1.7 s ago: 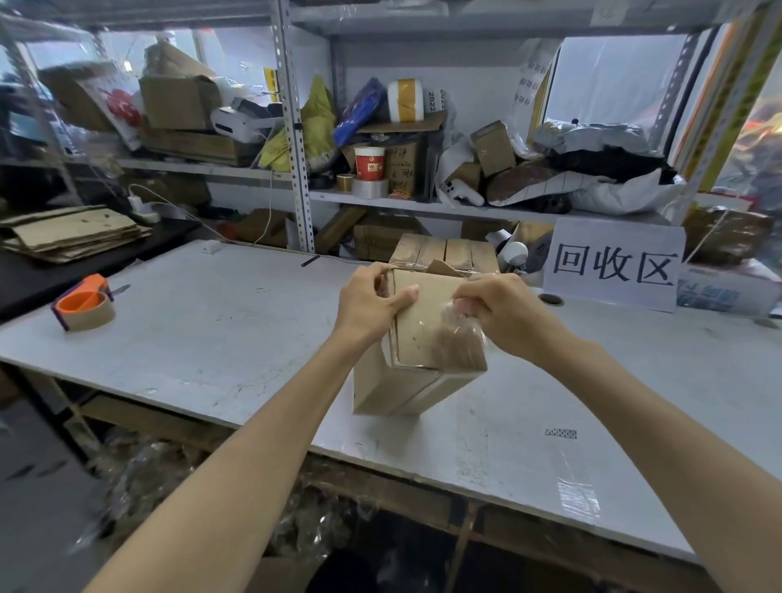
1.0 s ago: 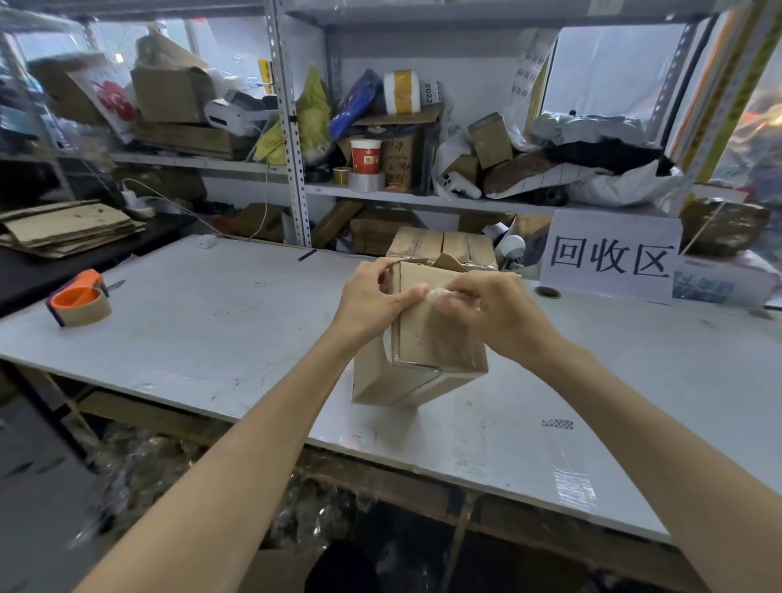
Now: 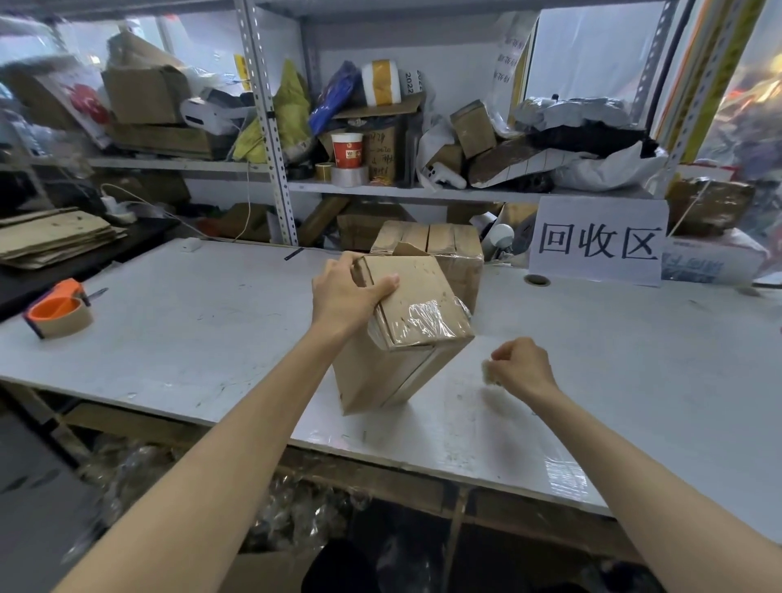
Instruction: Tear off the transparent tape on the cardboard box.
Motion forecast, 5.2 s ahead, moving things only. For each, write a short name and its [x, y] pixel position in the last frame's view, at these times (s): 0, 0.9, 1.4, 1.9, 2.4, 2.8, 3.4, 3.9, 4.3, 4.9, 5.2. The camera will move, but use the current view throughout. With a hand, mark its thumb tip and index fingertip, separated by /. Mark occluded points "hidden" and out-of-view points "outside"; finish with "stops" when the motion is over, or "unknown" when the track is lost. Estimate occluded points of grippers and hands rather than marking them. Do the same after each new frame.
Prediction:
brown cardboard box: [401, 333] [393, 337] [392, 335] [391, 335] [389, 336] [402, 335] [388, 310] [378, 317] [364, 318] [356, 328] [358, 329]
crumpled clear tape wad: [492, 372] [424, 421] stops
clear tape strip: [425, 320] [411, 325] [413, 325] [412, 327] [425, 323] [448, 314] [442, 299] [430, 320] [411, 309] [407, 315] [411, 316]
left hand: [396, 271]/[370, 259] [406, 283]/[370, 259] [414, 281]/[377, 252] [415, 284]/[383, 250] [412, 281]/[379, 258] [452, 361]/[391, 244] [427, 326]/[373, 219] [412, 360]/[379, 270] [399, 304]/[355, 266] [387, 309]/[337, 272] [366, 303]/[320, 271]
right hand: [493, 370]/[495, 371] [405, 323]/[420, 305] [411, 334]/[409, 312] [419, 319]/[425, 324] [439, 310]/[436, 308] [431, 298]/[439, 296] [457, 296]/[459, 300] [414, 326]/[439, 317] [406, 308]/[419, 307] [393, 311]/[406, 308] [419, 306]/[428, 307]

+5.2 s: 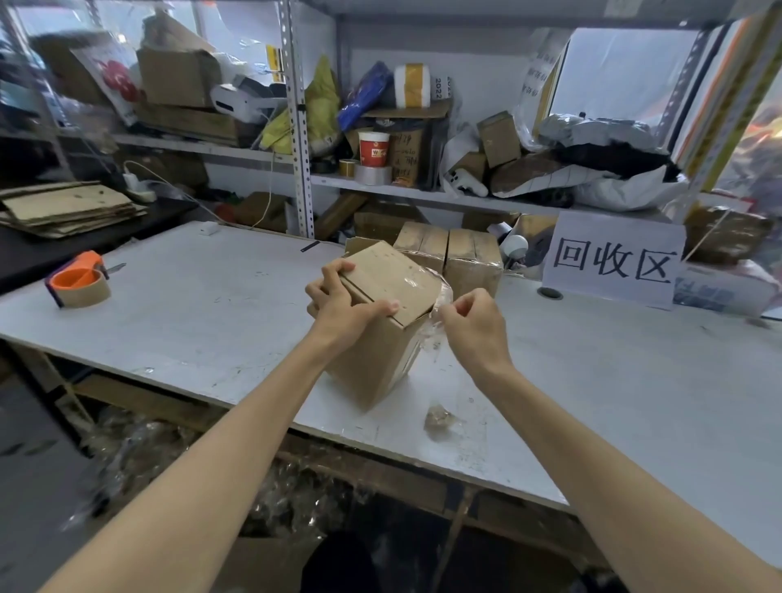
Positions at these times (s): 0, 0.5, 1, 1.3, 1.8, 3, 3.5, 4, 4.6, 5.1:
brown cardboard box: [382, 324] [412, 327] [409, 321] [404, 324] [386, 328] [383, 335] [382, 345] [377, 338] [377, 344] [371, 343]
clear tape strip: [437, 315] [459, 357] [454, 345] [454, 333] [438, 312] [434, 310] [430, 312] [422, 308] [418, 319] [408, 316]
left hand: [393, 299]/[351, 265] [421, 326]/[394, 273] [414, 315]/[388, 269] [409, 307]/[378, 263] [396, 293]/[349, 264] [413, 297]/[344, 246] [417, 297]/[344, 265] [401, 312]/[332, 271] [395, 327]/[339, 274] [390, 336]/[328, 280]
right hand: [446, 306]/[455, 308] [454, 299]/[459, 297] [484, 303]/[479, 302] [508, 319]/[498, 326] [459, 289]/[458, 275] [435, 305]/[459, 285] [441, 296]/[442, 279] [399, 310]/[413, 287] [416, 309]/[436, 284] [415, 314]/[415, 310]

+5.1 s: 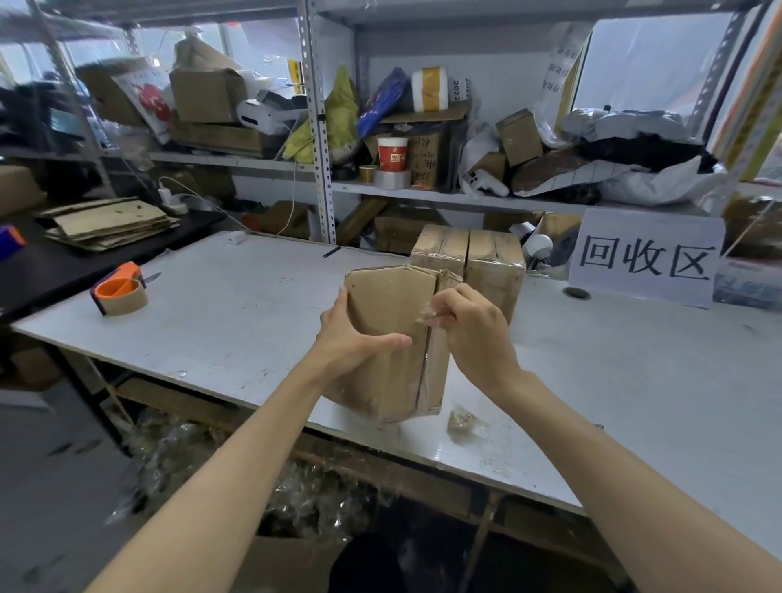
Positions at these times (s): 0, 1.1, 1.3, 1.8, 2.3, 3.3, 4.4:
brown cardboard box: [391, 345] [382, 339] [386, 338] [382, 328] [388, 324] [393, 321] [409, 305]
clear tape strip: [428, 318] [408, 317] [414, 341] [405, 329] [409, 350] [414, 357] [436, 358]
left hand: [410, 337]/[348, 284] [390, 335]/[342, 307] [395, 331]/[347, 302] [387, 321]/[344, 302] [395, 330]/[348, 299] [397, 328]/[363, 303] [417, 295]/[371, 292]
right hand: [434, 315]/[434, 311] [406, 327]/[416, 314] [409, 344]/[413, 344] [400, 336]/[409, 324] [412, 343]/[411, 335] [408, 368]/[426, 347] [440, 358]/[438, 361]

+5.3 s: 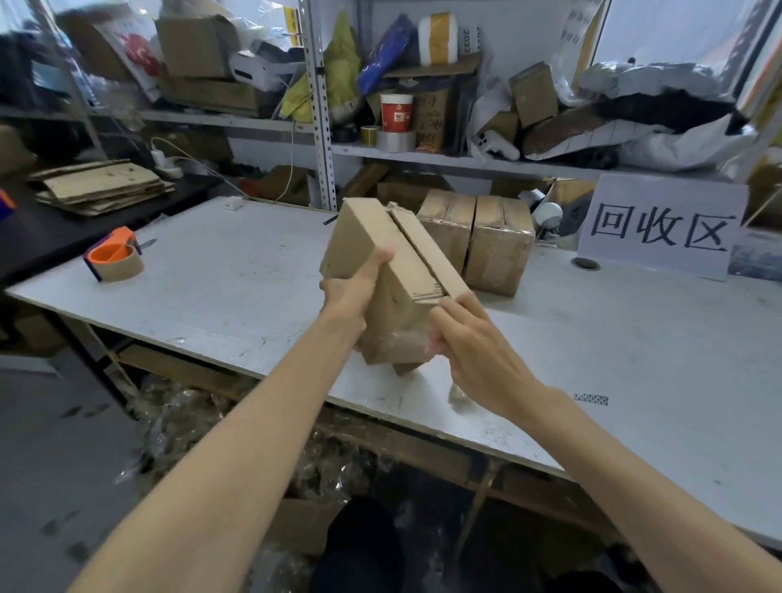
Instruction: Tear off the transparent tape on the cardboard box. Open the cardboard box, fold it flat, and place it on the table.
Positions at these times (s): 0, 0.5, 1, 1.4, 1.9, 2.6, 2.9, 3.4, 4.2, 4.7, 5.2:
brown cardboard box: [393, 284] [394, 299] [409, 322] [412, 323] [409, 321] [408, 319] [409, 319] [415, 312] stops
crumpled clear tape wad: [458, 396] [458, 396] [458, 396] [458, 396] [458, 396] [458, 396] [427, 403] [425, 404] [518, 379] [525, 354] [543, 368]
clear tape strip: [425, 342] [426, 341] [445, 341] [497, 302] [505, 326] [507, 361] [443, 392] [437, 393] [512, 375] hidden hidden
left hand: [395, 243]/[347, 280] [393, 256]/[369, 292] [425, 281]/[370, 253] [424, 303]/[392, 265] [415, 303]/[386, 266] [411, 299]/[384, 264] [414, 301]/[386, 265] [351, 293]/[360, 301] [510, 370]/[503, 353] [475, 267]/[487, 257] [395, 277]/[378, 279]
right hand: [438, 327]/[438, 341] [440, 330]/[424, 328] [453, 334]/[458, 325] [488, 303]/[500, 263] [514, 307]/[512, 309] [535, 331]/[532, 336] [471, 366]/[460, 357] [460, 372]/[454, 378] [512, 381]/[510, 361] [535, 340]/[528, 332] [416, 257]/[441, 260]

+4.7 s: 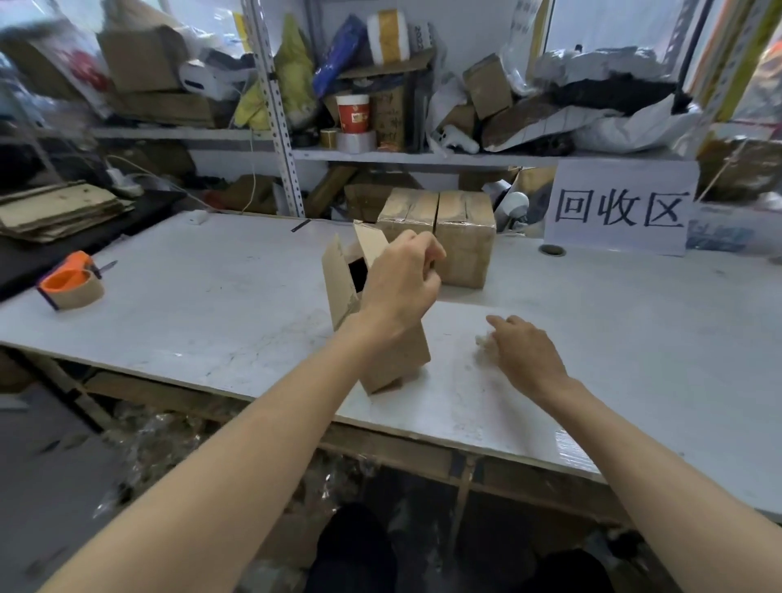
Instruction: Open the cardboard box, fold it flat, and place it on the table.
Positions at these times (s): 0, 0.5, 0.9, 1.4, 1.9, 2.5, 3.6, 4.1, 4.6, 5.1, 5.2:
brown cardboard box: [376, 318] [377, 315] [364, 266] [387, 241] [408, 232] [399, 209] [437, 193] [443, 191] [619, 206] [662, 260] [654, 260]
crumpled clear tape wad: [487, 347] [505, 359] stops
left hand: [429, 265]/[440, 254] [353, 282]/[339, 285] [320, 242]/[324, 230] [327, 206]/[336, 185] [334, 227]/[327, 196] [289, 204]/[308, 200] [386, 207]/[350, 158] [358, 194]/[361, 156] [595, 245]/[599, 236] [585, 252]/[564, 246] [588, 253]/[562, 253]
right hand: [500, 331]/[494, 324] [368, 260]/[397, 261] [410, 272]/[424, 231] [412, 228]/[450, 199] [477, 233]/[484, 176] [467, 220]/[486, 182] [470, 208]/[522, 178] [538, 180]/[516, 166] [644, 209]/[661, 176] [734, 251]/[773, 221] [700, 278]/[733, 245]

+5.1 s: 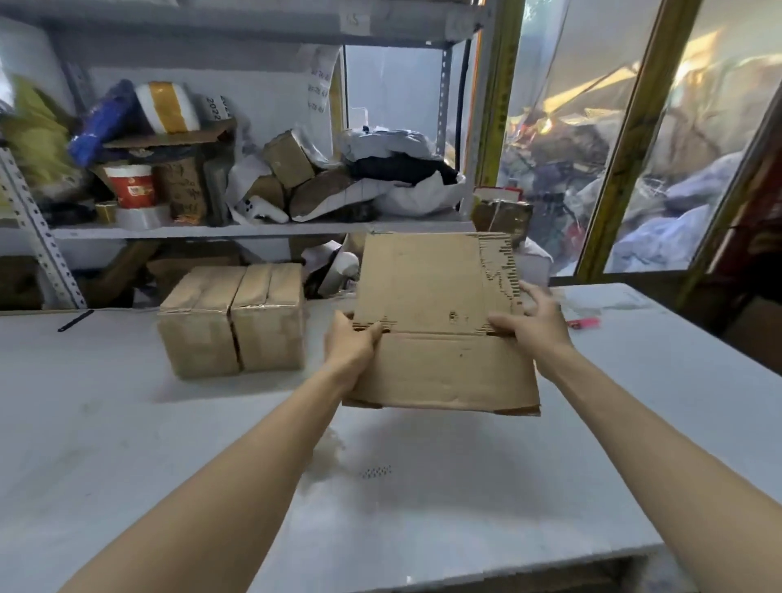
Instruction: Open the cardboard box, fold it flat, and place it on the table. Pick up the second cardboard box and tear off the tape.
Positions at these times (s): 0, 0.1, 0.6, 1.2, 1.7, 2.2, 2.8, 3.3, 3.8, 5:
taped cardboard box: [269, 317] [269, 317] [269, 317] [269, 317] [272, 316] [287, 303] [155, 399] [137, 426] [124, 432] [136, 427]
left hand: [379, 325]/[360, 320] [386, 322]/[366, 324] [419, 355]/[396, 336] [383, 356]/[386, 328] [236, 340]/[240, 330] [249, 313]/[240, 322] [87, 407]/[64, 313] [96, 495]/[30, 336] [112, 499]/[35, 332] [130, 486]/[74, 324]
right hand: [486, 312]/[508, 281] [473, 335]/[493, 300] [470, 348]/[475, 333] [422, 347]/[422, 342] [260, 292]/[296, 292] [281, 316]/[299, 313] [127, 436]/[167, 362] [133, 457]/[203, 346] [131, 450]/[111, 405] [164, 448]/[155, 443]

